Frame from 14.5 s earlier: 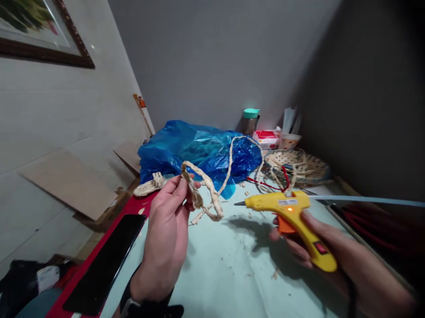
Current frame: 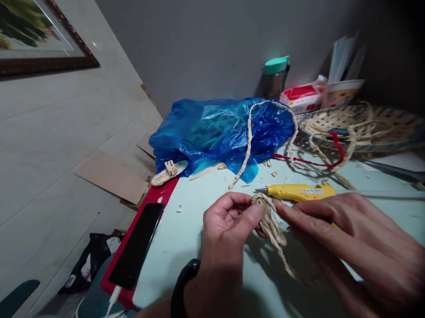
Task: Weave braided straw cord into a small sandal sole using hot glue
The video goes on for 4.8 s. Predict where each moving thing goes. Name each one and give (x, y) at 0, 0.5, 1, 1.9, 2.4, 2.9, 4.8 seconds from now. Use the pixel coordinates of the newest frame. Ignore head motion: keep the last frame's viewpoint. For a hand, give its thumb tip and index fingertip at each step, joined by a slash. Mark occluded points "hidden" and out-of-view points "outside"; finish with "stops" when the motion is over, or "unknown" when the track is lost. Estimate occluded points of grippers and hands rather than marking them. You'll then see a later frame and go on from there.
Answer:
coiled braided straw sole with loop: (270, 222) (267, 221) (267, 220) (267, 220) (268, 216) (270, 213) (271, 217)
left hand: (266, 202)/(257, 204) (265, 201)/(256, 205) (263, 200)/(256, 204) (261, 199)/(254, 201) (266, 199)/(257, 198) (265, 196)/(256, 196) (273, 206)/(261, 208)
right hand: (314, 249)/(280, 210) (304, 255)/(277, 228) (301, 248)/(274, 225) (298, 248)/(276, 229) (296, 247)/(278, 222) (307, 245)/(285, 214) (291, 227)/(280, 221)

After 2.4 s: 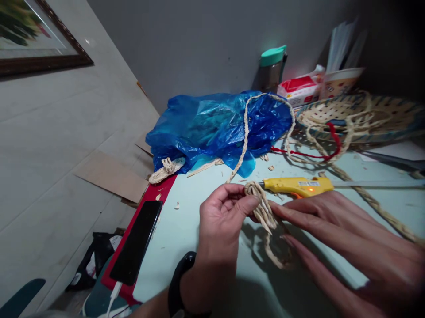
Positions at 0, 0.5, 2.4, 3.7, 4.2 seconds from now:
coiled braided straw sole with loop: (262, 208) (264, 206) (265, 210) hidden (286, 207)
left hand: (260, 192)/(251, 192) (259, 189)/(250, 189) (267, 199)/(255, 201) (257, 189)/(255, 184) (284, 208)/(283, 197)
right hand: (290, 238)/(271, 214) (300, 236)/(277, 206) (285, 219)/(274, 213) unknown

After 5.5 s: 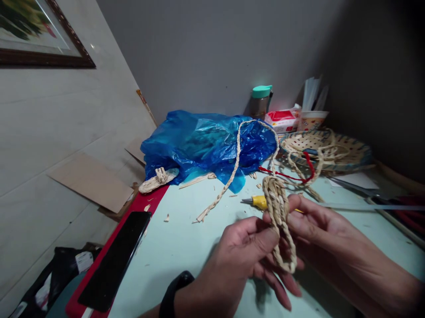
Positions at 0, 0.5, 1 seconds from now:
coiled braided straw sole with loop: (278, 213) (268, 216) (259, 218)
left hand: (278, 221)/(290, 236) (268, 220)/(262, 215) (267, 222)/(260, 220)
right hand: (283, 210)/(282, 226) (273, 231)/(271, 225) (269, 224)/(268, 213)

